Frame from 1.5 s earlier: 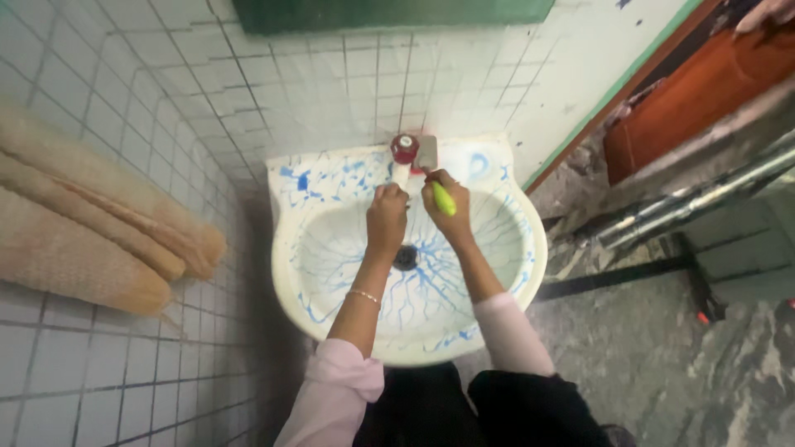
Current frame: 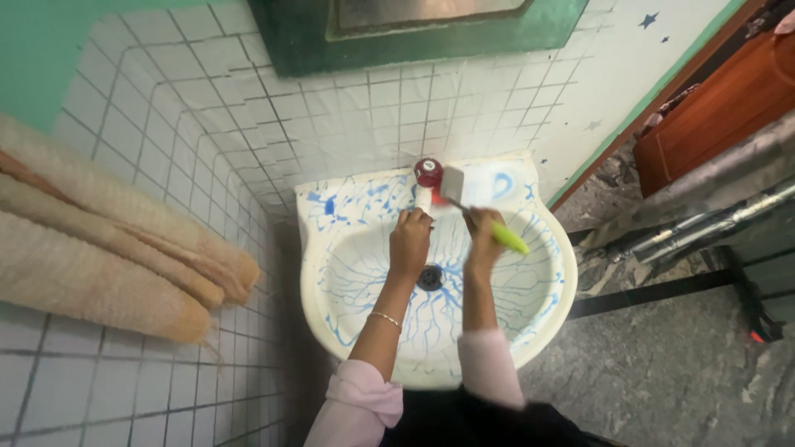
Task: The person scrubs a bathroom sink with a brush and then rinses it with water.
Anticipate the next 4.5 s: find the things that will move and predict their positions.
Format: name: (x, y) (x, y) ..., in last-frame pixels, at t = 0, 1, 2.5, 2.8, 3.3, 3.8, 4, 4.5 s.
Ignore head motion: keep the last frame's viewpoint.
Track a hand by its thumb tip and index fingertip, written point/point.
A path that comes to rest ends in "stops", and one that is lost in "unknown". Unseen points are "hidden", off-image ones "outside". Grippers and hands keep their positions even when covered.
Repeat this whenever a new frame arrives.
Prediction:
scrub brush with orange bristles and green handle: (473, 212) (466, 244) (445, 236) (445, 233) (446, 238) (448, 240) (451, 218) (452, 220)
right hand: (487, 217)/(481, 217) (455, 260)/(458, 248) (448, 257)/(451, 269) (449, 256)/(452, 269) (447, 266)/(454, 274) (449, 262)/(456, 271) (450, 236)/(457, 245) (454, 237)/(460, 243)

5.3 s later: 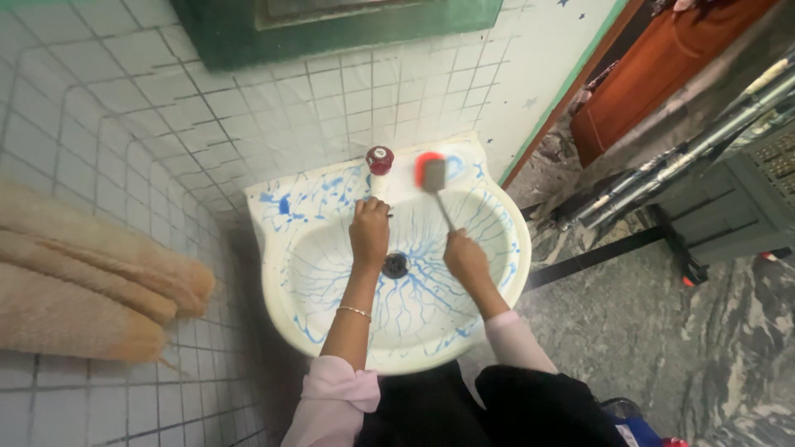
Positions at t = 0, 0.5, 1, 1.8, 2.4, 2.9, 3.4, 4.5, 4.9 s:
scrub brush with orange bristles and green handle: (445, 214) (464, 219) (465, 212) (458, 216) (492, 191) (484, 190) (456, 190) (427, 211) (422, 215)
right hand: (447, 239)/(455, 244) (463, 241)/(471, 249) (468, 232)/(476, 238) (471, 239)/(479, 244) (501, 210)/(513, 215) (490, 209)/(495, 214) (463, 209)/(467, 215) (431, 230)/(441, 235) (426, 233)/(434, 238)

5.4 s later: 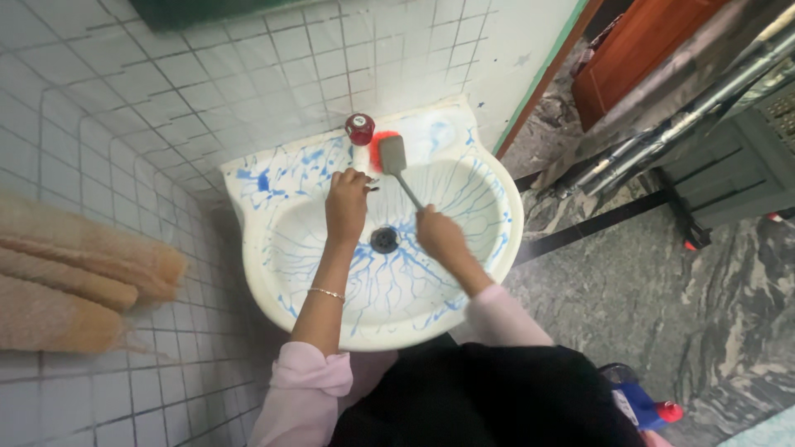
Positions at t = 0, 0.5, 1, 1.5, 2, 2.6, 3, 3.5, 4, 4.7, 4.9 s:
scrub brush with orange bristles and green handle: (409, 192) (424, 191) (422, 179) (414, 188) (394, 182) (397, 178) (395, 171) (418, 168) (393, 179) (396, 184) (392, 170)
white swivel tap with red knob: (360, 155) (351, 156) (350, 152) (340, 160) (340, 155) (341, 154) (339, 149) (348, 146) (333, 136) (336, 148) (337, 145)
left hand: (366, 189)/(369, 184) (347, 185)/(349, 173) (327, 176)/(327, 162) (305, 162)/(310, 148) (307, 165)/(310, 159) (311, 161)/(313, 156) (312, 160)/(311, 151) (323, 155)/(320, 150) (304, 140)/(302, 137) (306, 149)/(306, 146) (306, 148)/(305, 147)
right hand: (420, 215)/(429, 220) (435, 212)/(445, 221) (430, 197)/(442, 208) (424, 204)/(434, 213) (397, 201)/(405, 205) (401, 195)/(409, 203) (403, 191)/(409, 199) (428, 186)/(433, 195) (401, 204)/(407, 212) (407, 200)/(402, 210) (396, 189)/(393, 203)

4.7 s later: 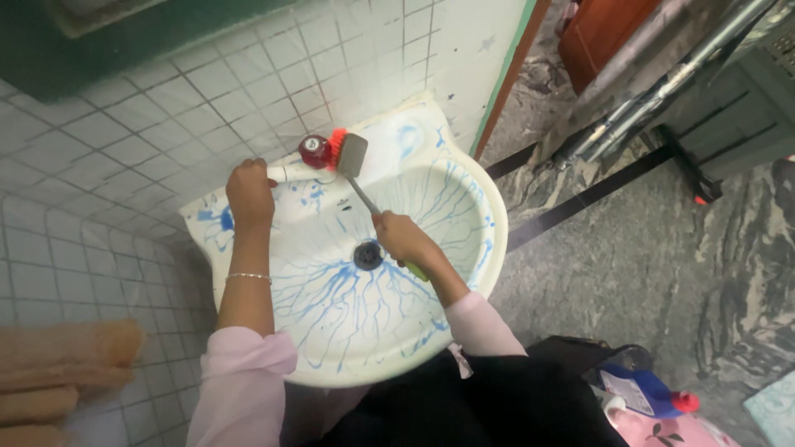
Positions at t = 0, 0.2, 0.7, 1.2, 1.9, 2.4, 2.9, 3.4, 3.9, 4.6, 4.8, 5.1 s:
scrub brush with orange bristles and green handle: (365, 200) (358, 185) (355, 206) (350, 225) (354, 242) (376, 213) (362, 201) (373, 178) (382, 171) (407, 172) (397, 162) (422, 191)
left hand: (266, 177)/(265, 175) (265, 177)/(264, 176) (267, 176)/(264, 174) (269, 178)/(264, 173) (269, 179)/(263, 175) (272, 181)/(265, 176) (270, 178)/(262, 173) (269, 174)/(262, 165) (259, 182)/(258, 179) (273, 196)/(266, 188) stops
right hand: (379, 216)/(377, 225) (365, 206)/(367, 220) (361, 226)/(364, 241) (359, 244)/(359, 260) (366, 258)/(364, 278) (385, 225)/(388, 246) (367, 217)/(373, 234) (388, 190)/(394, 207) (398, 171)/(411, 182) (427, 168)/(429, 174) (418, 170)/(426, 178) (439, 188)/(453, 198)

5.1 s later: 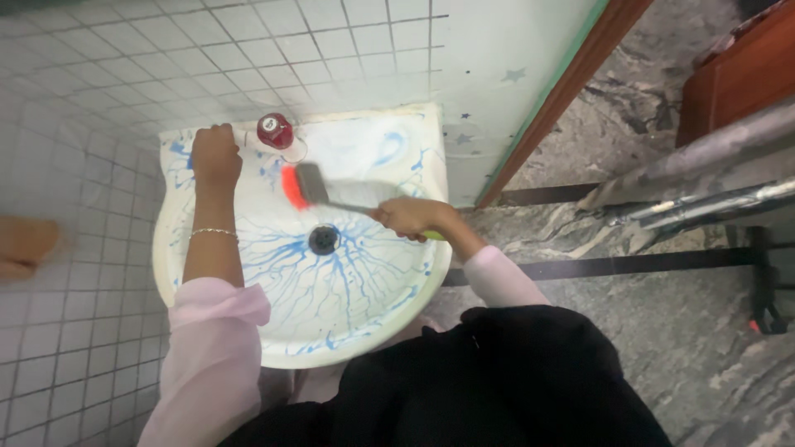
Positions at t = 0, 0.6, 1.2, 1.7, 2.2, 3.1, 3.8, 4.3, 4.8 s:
scrub brush with orange bristles and green handle: (356, 209) (329, 201) (336, 209) (247, 265) (291, 221) (364, 186) (336, 175) (342, 175) (375, 205)
white swivel tap with red knob: (258, 140) (256, 140) (258, 148) (261, 145) (268, 131) (246, 137) (251, 140) (262, 141) (276, 138)
left hand: (232, 150)/(229, 141) (229, 150)/(228, 139) (227, 150)/(229, 144) (217, 142)/(226, 133) (224, 134)/(230, 126) (209, 146)/(218, 127) (218, 142)/(229, 124) (247, 147)/(228, 133) (255, 152)/(239, 136)
right hand: (373, 214)/(390, 228) (342, 228)/(338, 229) (345, 232)/(355, 237) (260, 281)/(268, 284) (287, 249)/(296, 256) (383, 221)/(382, 214) (348, 207)/(351, 194) (353, 202)/(364, 190) (380, 236)/(395, 233)

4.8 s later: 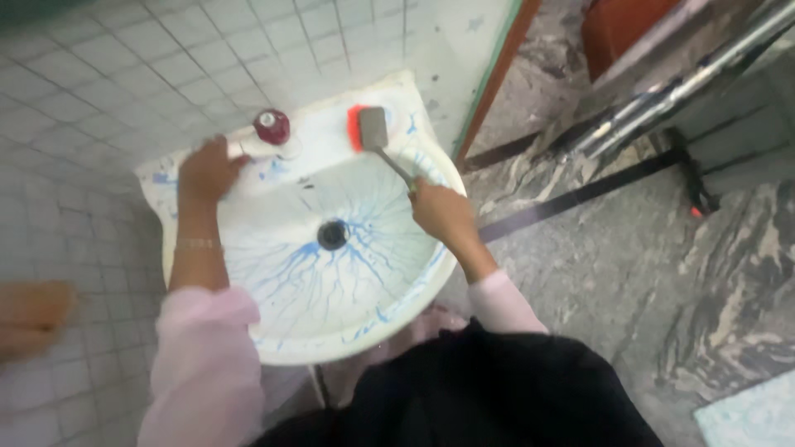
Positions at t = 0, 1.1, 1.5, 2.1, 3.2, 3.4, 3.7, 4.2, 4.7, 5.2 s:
scrub brush with orange bristles and green handle: (396, 169) (410, 165) (381, 199) (296, 217) (285, 235) (286, 231) (300, 228) (310, 223) (296, 229) (286, 232)
white swivel tap with red knob: (260, 147) (306, 143) (306, 129) stops
left hand: (247, 162)/(223, 152) (351, 120)/(350, 136) (352, 141)/(343, 158) (296, 241)/(287, 231) (304, 247)/(301, 232) (314, 248)/(308, 230) (314, 247)/(316, 223) (323, 246)/(329, 226) (321, 242)/(321, 225) (311, 247)/(314, 234)
right hand: (411, 195)/(420, 190) (427, 189)/(436, 181) (400, 226)/(404, 215) (303, 244)/(300, 244) (304, 251)/(297, 263) (296, 257)/(290, 256) (303, 249)/(298, 244) (310, 251)/(307, 245) (303, 260)/(298, 257) (292, 265)/(291, 265)

